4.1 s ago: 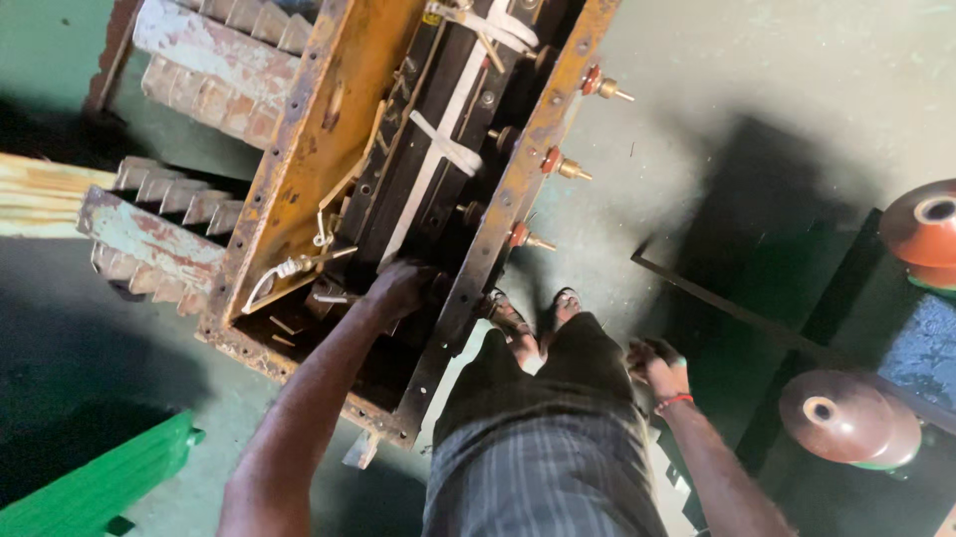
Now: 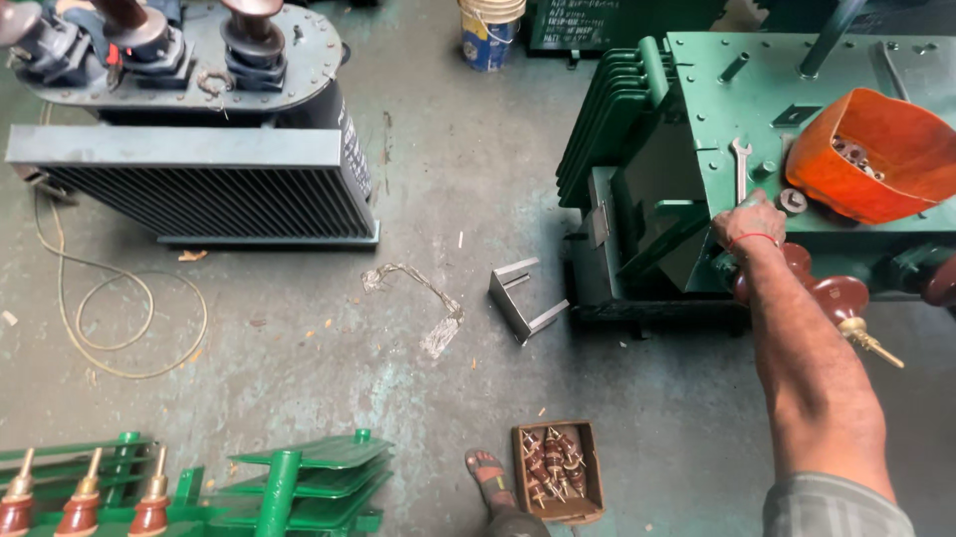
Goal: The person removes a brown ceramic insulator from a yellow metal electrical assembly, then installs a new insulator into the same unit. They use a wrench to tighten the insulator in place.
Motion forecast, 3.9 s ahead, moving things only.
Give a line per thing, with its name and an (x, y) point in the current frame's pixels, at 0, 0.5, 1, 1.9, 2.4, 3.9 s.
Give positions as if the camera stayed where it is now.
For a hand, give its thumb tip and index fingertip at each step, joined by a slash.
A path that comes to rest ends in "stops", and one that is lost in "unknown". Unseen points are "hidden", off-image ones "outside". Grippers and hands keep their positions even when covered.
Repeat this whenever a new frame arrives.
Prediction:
steel open-end wrench: (741, 179) hidden hidden outside outside outside

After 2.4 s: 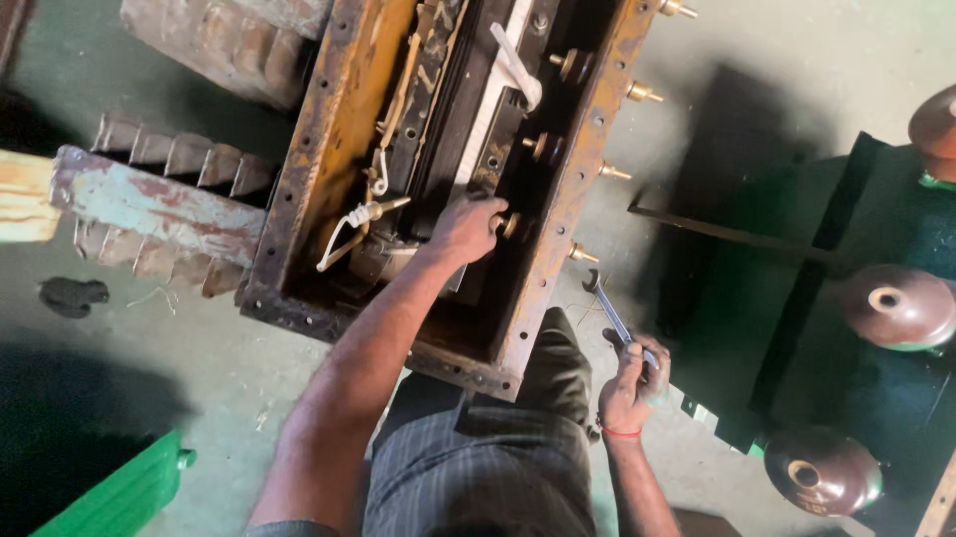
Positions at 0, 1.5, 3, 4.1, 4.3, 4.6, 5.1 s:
steel open-end wrench: (617, 322) (545, 311) (551, 312) (623, 275) (610, 236) (564, 260) (556, 297)
left hand: (491, 221)/(505, 204) (469, 244)/(485, 229) (478, 244)/(488, 232) (484, 251)/(497, 232) (483, 251)/(495, 238) (478, 258)/(491, 244) (479, 248)/(494, 232)
right hand: (634, 344)/(632, 339) (548, 285)/(533, 285) (551, 297)/(530, 315) (640, 240)/(635, 259) (649, 161)/(651, 156) (565, 238)/(553, 243) (556, 281)/(543, 289)

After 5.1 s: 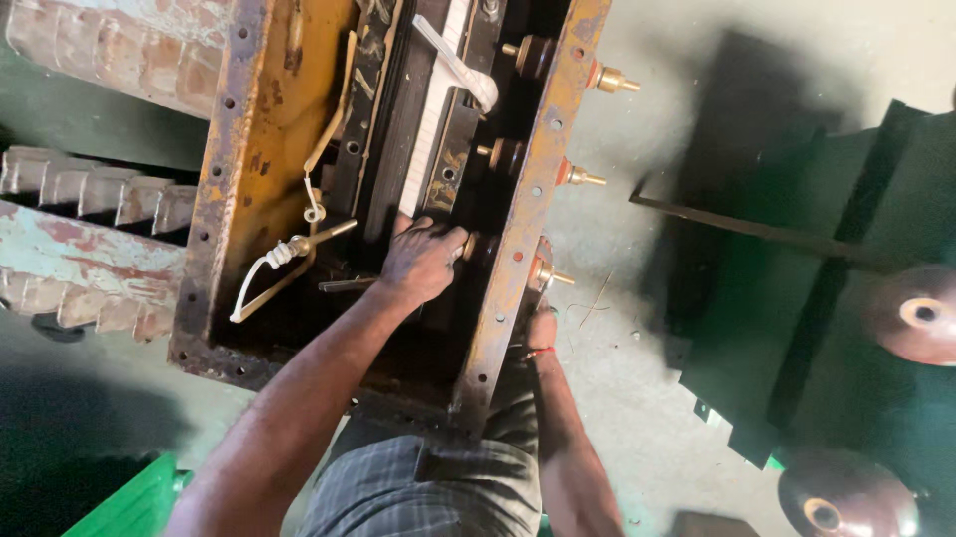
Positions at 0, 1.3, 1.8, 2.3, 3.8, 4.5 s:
steel open-end wrench: (539, 303) (666, 247) (561, 339) (596, 266) (605, 270) (633, 320)
left hand: (444, 258)/(459, 239) (465, 254)/(476, 242) (458, 261)/(472, 242) (464, 287)/(477, 260) (464, 298)/(477, 270) (471, 262)/(482, 244)
right hand: (538, 286)/(525, 294) (731, 228)/(701, 238) (562, 366)/(568, 344) (641, 208)/(617, 223) (646, 208)/(624, 245) (655, 330)/(652, 322)

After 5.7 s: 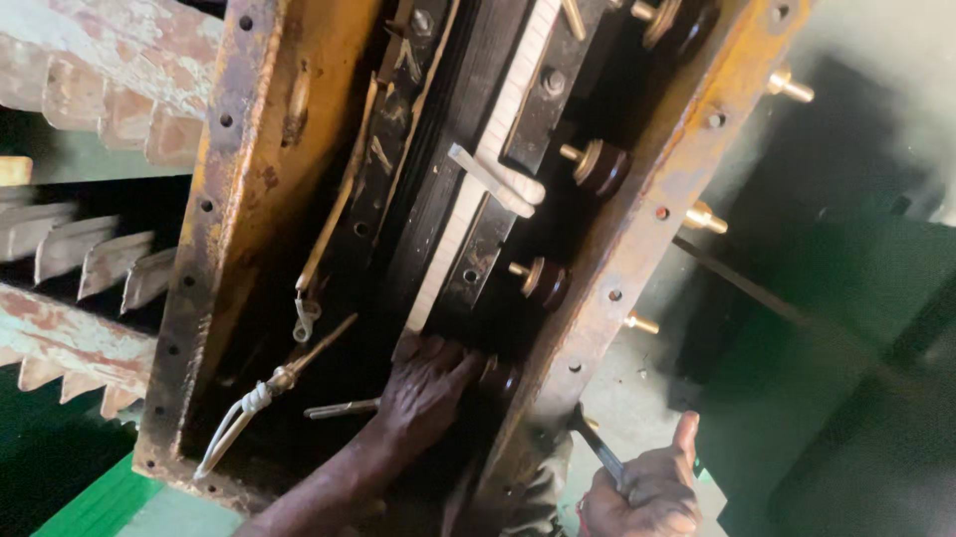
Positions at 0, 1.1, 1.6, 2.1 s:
steel open-end wrench: (612, 465) (645, 366) (689, 285) (609, 328)
left hand: (456, 379)/(476, 360) (609, 301)/(542, 217) (605, 323)/(545, 229) (601, 319)/(549, 230)
right hand: (631, 453)/(640, 487) (650, 402)/(651, 379) (742, 244)/(722, 245) (604, 324)/(586, 311)

